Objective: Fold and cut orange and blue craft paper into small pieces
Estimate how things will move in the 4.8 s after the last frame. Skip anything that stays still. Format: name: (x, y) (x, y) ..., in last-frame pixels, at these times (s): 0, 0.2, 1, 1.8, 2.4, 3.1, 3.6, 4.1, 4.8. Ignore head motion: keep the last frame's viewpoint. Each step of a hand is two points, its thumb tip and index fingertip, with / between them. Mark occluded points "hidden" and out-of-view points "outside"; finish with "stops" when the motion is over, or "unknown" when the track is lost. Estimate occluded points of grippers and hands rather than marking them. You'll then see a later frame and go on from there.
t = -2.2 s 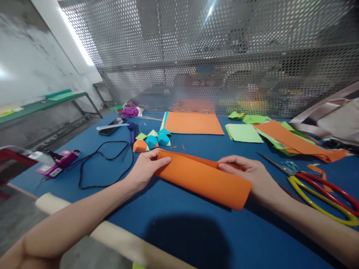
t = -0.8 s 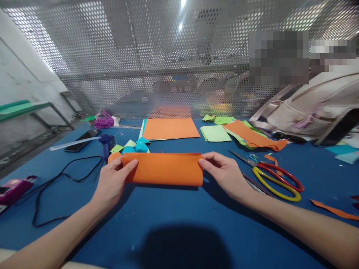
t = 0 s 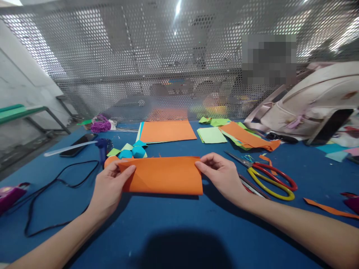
orange paper sheet: (163, 176) (163, 175) (162, 175) (164, 176) (165, 176) (167, 177) (174, 181) (177, 180) (170, 186)
left hand: (135, 165)/(133, 161) (135, 165)/(133, 162) (135, 165)/(132, 161) (137, 169)/(131, 168) (134, 166)/(132, 169) (135, 167)/(134, 172) (144, 173)/(138, 177) (146, 174)/(142, 178) (145, 176)/(141, 177)
right hand: (195, 161)/(198, 167) (195, 161)/(199, 167) (195, 161)/(195, 162) (195, 161)/(199, 162) (195, 161)/(199, 161) (194, 161)/(199, 161) (196, 165)/(199, 165) (199, 166)/(201, 165) (203, 174)/(204, 175)

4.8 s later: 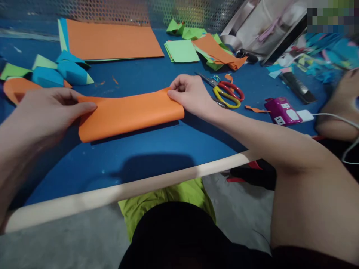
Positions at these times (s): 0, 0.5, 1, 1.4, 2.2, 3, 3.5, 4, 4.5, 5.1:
orange paper sheet: (134, 114) (131, 118) (137, 120) (134, 116) (127, 103) (140, 117) (131, 99) (127, 90) (130, 95) (133, 100)
left hand: (93, 106)/(90, 110) (91, 110)/(88, 112) (99, 116)/(96, 123) (93, 108)/(90, 121) (76, 95)/(74, 108) (96, 112)/(92, 121) (74, 91)/(72, 103) (65, 81)/(64, 90) (69, 79)/(67, 95) (64, 83)/(65, 99)
right hand: (170, 94)/(171, 94) (166, 97)/(166, 97) (164, 96)/(166, 99) (163, 91)/(166, 97) (165, 71)/(170, 84) (163, 97)/(167, 104) (166, 77)/(170, 88) (169, 66)/(170, 79) (170, 71)/(172, 81) (170, 68)/(173, 84)

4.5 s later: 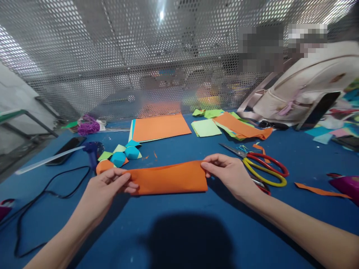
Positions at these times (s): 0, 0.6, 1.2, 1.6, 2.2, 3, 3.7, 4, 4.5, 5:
orange paper sheet: (168, 179) (169, 185) (172, 189) (172, 190) (174, 189) (176, 189) (177, 189) (176, 189) (165, 195) (169, 190)
left hand: (135, 172)/(129, 176) (132, 175)/(128, 181) (139, 178)/(132, 186) (138, 177)/(134, 186) (140, 183)/(138, 189) (148, 188)/(152, 195) (166, 178)/(171, 182) (168, 181)/(185, 184) (168, 185)/(185, 182) (170, 185)/(186, 184)
right hand: (200, 163)/(201, 165) (199, 163)/(202, 167) (197, 170)/(199, 172) (198, 170)/(199, 173) (198, 170)/(198, 175) (197, 169)/(198, 173) (197, 170)/(197, 173) (198, 170)/(197, 174) (171, 198)/(163, 196) (180, 255)/(154, 213)

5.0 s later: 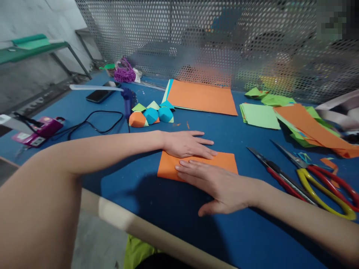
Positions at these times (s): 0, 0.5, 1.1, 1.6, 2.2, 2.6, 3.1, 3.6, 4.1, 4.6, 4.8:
orange paper sheet: (196, 162) (197, 161) (198, 161) (194, 165) (201, 164) (200, 164) (198, 166) (203, 165) (195, 166) stops
left hand: (198, 158)/(213, 163) (198, 157)/(213, 162) (199, 159)/(214, 164) (196, 155)/(214, 163) (196, 154)/(214, 163) (194, 153)/(214, 163) (197, 153)/(212, 160) (197, 152)/(212, 159) (194, 152)/(213, 160) (200, 149)/(209, 151) (202, 147)/(208, 145)
right hand: (196, 218)/(176, 175) (187, 220)/(166, 175) (179, 216)/(162, 174) (207, 175)/(196, 168) (178, 181)/(169, 169) (170, 179)/(164, 167) (211, 193)/(200, 180) (166, 225)/(165, 174) (226, 184)/(213, 167) (233, 156)/(226, 152) (234, 158)/(229, 156)

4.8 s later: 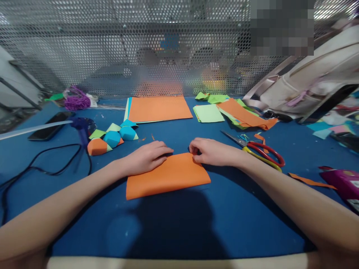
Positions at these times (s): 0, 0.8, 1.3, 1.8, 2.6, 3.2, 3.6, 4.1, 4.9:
orange paper sheet: (168, 174) (167, 172) (170, 153) (170, 172) stops
left hand: (166, 157)/(173, 154) (166, 158)/(165, 156) (151, 167)/(158, 167) (149, 190)/(151, 195) (151, 191)/(152, 191) (143, 190)/(146, 186) (142, 191)/(144, 190) (133, 194)/(140, 197) (139, 198)/(151, 192)
right hand: (196, 158)/(193, 157) (194, 149)/(192, 150) (202, 161)/(193, 164) (202, 189)/(195, 187) (198, 188)/(195, 184) (200, 190)/(195, 187) (200, 190)/(195, 189) (200, 190)/(194, 189) (213, 183)/(199, 187)

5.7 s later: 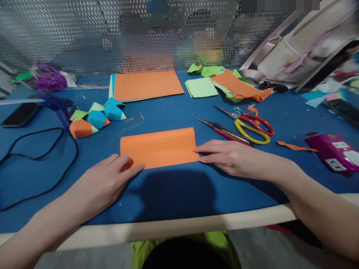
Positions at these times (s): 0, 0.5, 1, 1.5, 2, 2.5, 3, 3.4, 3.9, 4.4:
orange paper sheet: (159, 149) (159, 149) (161, 151) (162, 150) (155, 147) (159, 155) (156, 150) (158, 150) (157, 153) (157, 156)
left hand: (128, 174)/(144, 168) (122, 175)/(141, 169) (165, 178)/(156, 172) (189, 205)/(181, 165) (187, 204)/(176, 164) (188, 207)/(178, 166) (186, 203)/(175, 167) (184, 204)/(178, 166) (185, 205)/(178, 166) (188, 206)/(179, 164)
right hand: (212, 158)/(199, 164) (209, 161)/(193, 161) (209, 165)/(196, 166) (207, 164)/(196, 164) (116, 194)/(113, 173) (135, 158)/(127, 139) (150, 181)/(138, 156) (165, 148)/(157, 125) (152, 156)/(143, 135) (133, 157)/(124, 140)

